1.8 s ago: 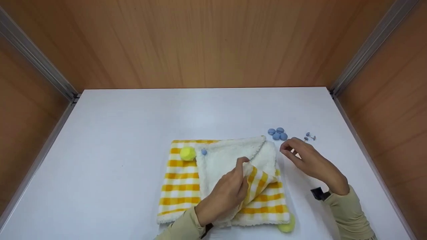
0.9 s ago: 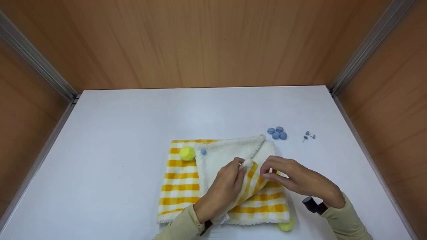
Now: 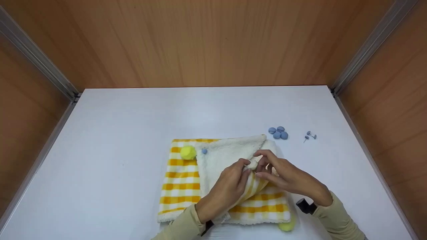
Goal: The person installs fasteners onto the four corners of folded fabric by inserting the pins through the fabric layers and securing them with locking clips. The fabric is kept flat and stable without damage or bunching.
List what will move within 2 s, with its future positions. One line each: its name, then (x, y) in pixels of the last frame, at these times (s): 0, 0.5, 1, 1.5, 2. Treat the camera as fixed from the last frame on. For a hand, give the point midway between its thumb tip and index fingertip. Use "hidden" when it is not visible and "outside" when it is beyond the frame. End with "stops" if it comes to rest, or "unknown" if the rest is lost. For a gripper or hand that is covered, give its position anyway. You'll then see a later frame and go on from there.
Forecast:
left hand: (248, 168) (252, 172) (248, 156) (260, 131) (269, 126)
right hand: (252, 168) (253, 175) (256, 184) (255, 187) (255, 188)

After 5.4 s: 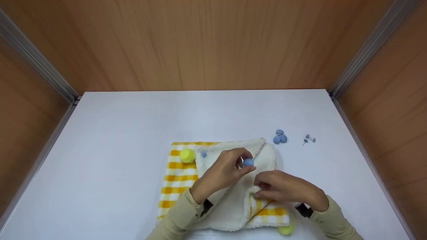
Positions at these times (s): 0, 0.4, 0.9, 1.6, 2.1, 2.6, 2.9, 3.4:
round blue locking clip: (248, 163) (242, 167) (244, 176) (249, 181) (247, 181) (245, 180) (238, 173) hidden
left hand: (250, 165) (244, 169) (245, 178) (249, 185) (253, 188) (250, 186) (243, 177) (231, 161)
right hand: (254, 194) (257, 196) (255, 194) (253, 191) (253, 190) (251, 187) (249, 178) (247, 173)

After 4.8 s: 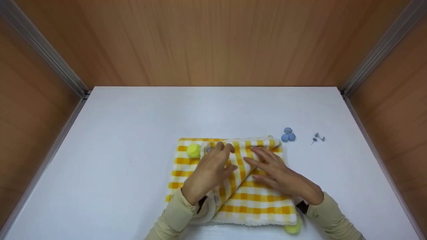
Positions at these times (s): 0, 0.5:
left hand: (230, 160) (223, 185)

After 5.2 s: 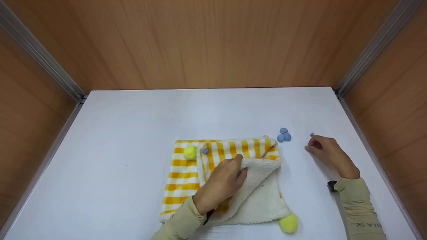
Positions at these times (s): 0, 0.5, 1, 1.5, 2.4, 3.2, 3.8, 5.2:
left hand: (242, 168) (240, 167) (240, 162) (242, 164) (245, 165) (251, 166) (254, 168) (268, 139)
right hand: (304, 149) (301, 145) (293, 147) (283, 154) (260, 177) (253, 166) (252, 172) (259, 184)

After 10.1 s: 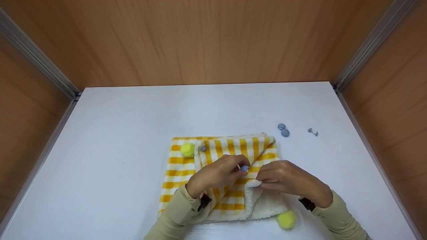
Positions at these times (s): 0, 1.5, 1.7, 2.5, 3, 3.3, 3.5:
round blue locking clip: (244, 168) hidden (248, 176) (242, 165) hidden hidden hidden
blue-headed fastener pin: hidden hidden hidden hidden (239, 162) (233, 153) (224, 149)
left hand: (246, 171) (253, 180) (256, 185) (247, 171) (238, 157) (231, 150) (221, 147)
right hand: (256, 187) (254, 183) (254, 184) (252, 172) (250, 162) (249, 160) (248, 159)

